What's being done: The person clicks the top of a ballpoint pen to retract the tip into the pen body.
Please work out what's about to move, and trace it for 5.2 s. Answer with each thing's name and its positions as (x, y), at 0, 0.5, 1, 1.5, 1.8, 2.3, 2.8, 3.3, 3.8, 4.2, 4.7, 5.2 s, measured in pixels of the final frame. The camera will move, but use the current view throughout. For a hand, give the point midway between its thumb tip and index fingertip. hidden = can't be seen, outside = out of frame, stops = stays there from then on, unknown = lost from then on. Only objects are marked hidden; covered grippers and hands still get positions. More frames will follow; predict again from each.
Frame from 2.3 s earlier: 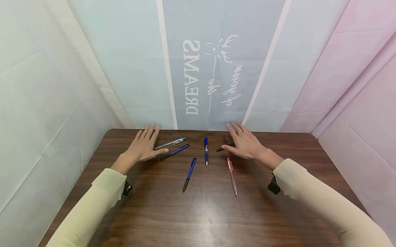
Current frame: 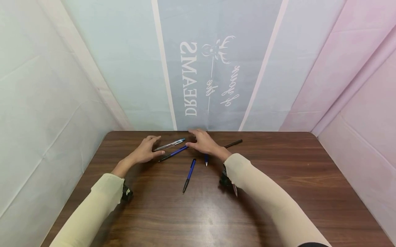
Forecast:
clear pen with teal top: (170, 145) (170, 145) (171, 144) (171, 145) (172, 144) (171, 140) (174, 140) (178, 140) (179, 142) stops
left hand: (163, 145) (163, 145) (161, 148) (162, 149) (161, 149) (162, 148) (169, 149) (177, 150) (181, 150) stops
right hand: (189, 138) (186, 138) (183, 140) (182, 142) (182, 142) (181, 136) (183, 131) (183, 128) (182, 130) stops

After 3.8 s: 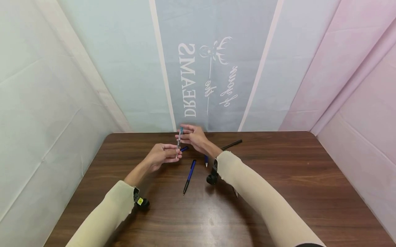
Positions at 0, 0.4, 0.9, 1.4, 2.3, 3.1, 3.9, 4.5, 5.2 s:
clear pen with teal top: (179, 143) (179, 144) (179, 145) (180, 145) (175, 149) (166, 157) (157, 166) (150, 173) (147, 179)
left hand: (181, 151) (182, 151) (182, 152) (183, 152) (177, 158) (167, 166) (158, 174) (151, 180) (147, 187)
right hand: (182, 130) (182, 132) (182, 133) (182, 132) (177, 137) (168, 144) (159, 153) (154, 160) (151, 165)

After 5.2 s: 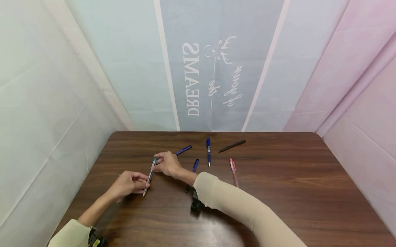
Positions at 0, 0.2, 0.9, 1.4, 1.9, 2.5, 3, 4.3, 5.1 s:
left hand: (150, 185) (150, 185) (151, 185) (151, 185) (151, 179) (153, 170) (158, 164) (170, 155) (175, 156)
right hand: (154, 164) (154, 164) (154, 166) (155, 167) (160, 164) (169, 161) (181, 156) (192, 148) (189, 149)

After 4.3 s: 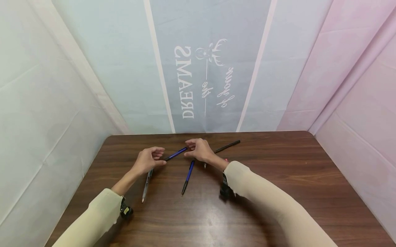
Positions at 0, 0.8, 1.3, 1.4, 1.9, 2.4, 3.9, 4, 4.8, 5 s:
blue pen with black grip: (173, 156) (173, 155) (174, 154) (174, 154) (174, 155) (174, 155) (177, 152) (177, 152) (181, 153) (181, 154)
left hand: (166, 157) (171, 158) (171, 158) (171, 158) (171, 158) (170, 157) (178, 156) (179, 156) (183, 156) (183, 157)
right hand: (187, 149) (185, 150) (185, 151) (185, 151) (185, 152) (184, 152) (185, 140) stops

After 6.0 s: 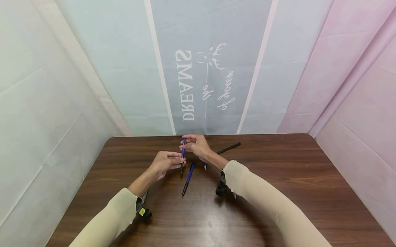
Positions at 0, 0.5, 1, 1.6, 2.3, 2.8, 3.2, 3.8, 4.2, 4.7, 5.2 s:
blue pen with black grip: (183, 158) (183, 158) (182, 158) (181, 160) (178, 166) (173, 171) (168, 175) (163, 178) (162, 181) (161, 182) (160, 184)
left hand: (185, 159) (185, 159) (184, 159) (183, 163) (179, 170) (174, 176) (169, 180) (165, 185) (163, 187) stops
right hand: (184, 142) (184, 143) (184, 142) (183, 144) (181, 152) (176, 157) (172, 161) (167, 165) (164, 167) (164, 169) (164, 171)

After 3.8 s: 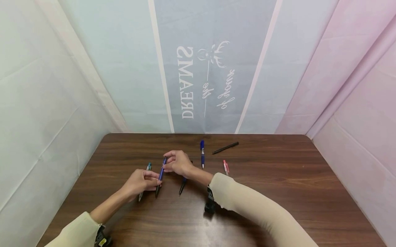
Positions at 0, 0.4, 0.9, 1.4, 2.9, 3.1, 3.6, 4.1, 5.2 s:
left hand: (162, 183) (160, 185) (159, 187) (159, 187) (175, 176) (179, 177) (186, 182) (187, 185) (187, 186)
right hand: (165, 162) (162, 165) (162, 167) (162, 169) (181, 162) (185, 162) (190, 164) (190, 167) (188, 164)

